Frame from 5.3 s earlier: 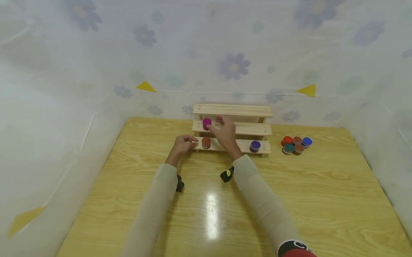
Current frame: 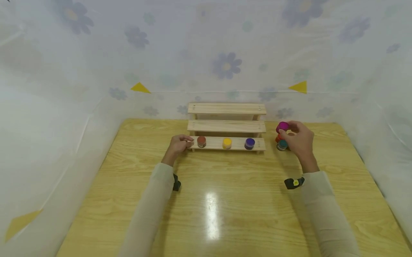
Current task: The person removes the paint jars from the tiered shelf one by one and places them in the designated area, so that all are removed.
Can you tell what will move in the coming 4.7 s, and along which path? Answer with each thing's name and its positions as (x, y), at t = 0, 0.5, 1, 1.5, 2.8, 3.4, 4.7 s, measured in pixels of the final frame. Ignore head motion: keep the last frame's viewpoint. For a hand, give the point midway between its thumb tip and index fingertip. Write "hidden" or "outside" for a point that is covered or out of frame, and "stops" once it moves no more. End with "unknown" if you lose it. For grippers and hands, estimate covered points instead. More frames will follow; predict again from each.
magenta paint jar: (283, 128) (292, 131) (300, 135) (306, 139) (303, 145) stops
right hand: (285, 127) (295, 130) (303, 134) (308, 139) (306, 145) (304, 146) (296, 135)

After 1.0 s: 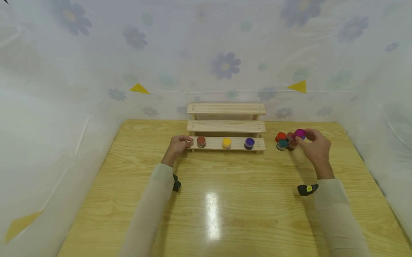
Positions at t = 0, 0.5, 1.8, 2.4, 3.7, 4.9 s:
magenta paint jar: (299, 135) (306, 138) (303, 144) stops
right hand: (302, 134) (308, 138) (305, 144) (304, 146) (296, 135) (262, 139)

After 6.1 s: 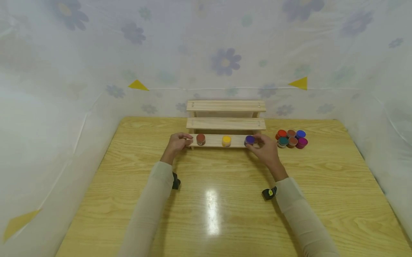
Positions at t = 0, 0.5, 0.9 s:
right hand: (251, 142) (254, 142) (260, 141)

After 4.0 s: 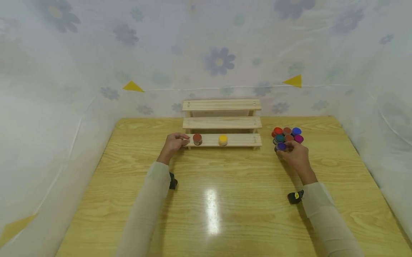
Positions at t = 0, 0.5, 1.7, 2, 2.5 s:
right hand: (284, 148) (285, 146) (278, 135) (269, 132) (254, 132)

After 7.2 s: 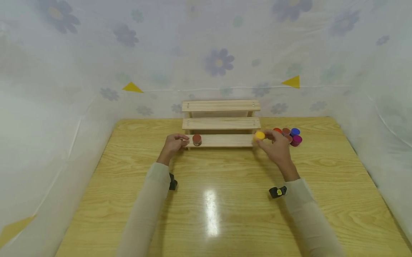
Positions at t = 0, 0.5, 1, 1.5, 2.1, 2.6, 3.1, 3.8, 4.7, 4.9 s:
yellow paint jar: hidden (273, 139) (283, 140) (292, 143) (292, 145) (291, 147) (289, 147) (289, 147) hidden hidden

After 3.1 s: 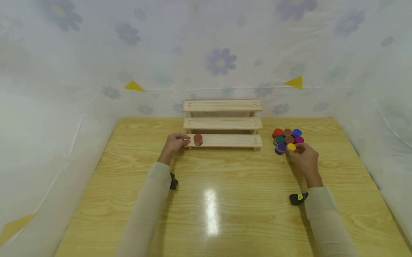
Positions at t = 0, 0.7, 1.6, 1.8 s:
right hand: (294, 149) (294, 147) (285, 130) (278, 128)

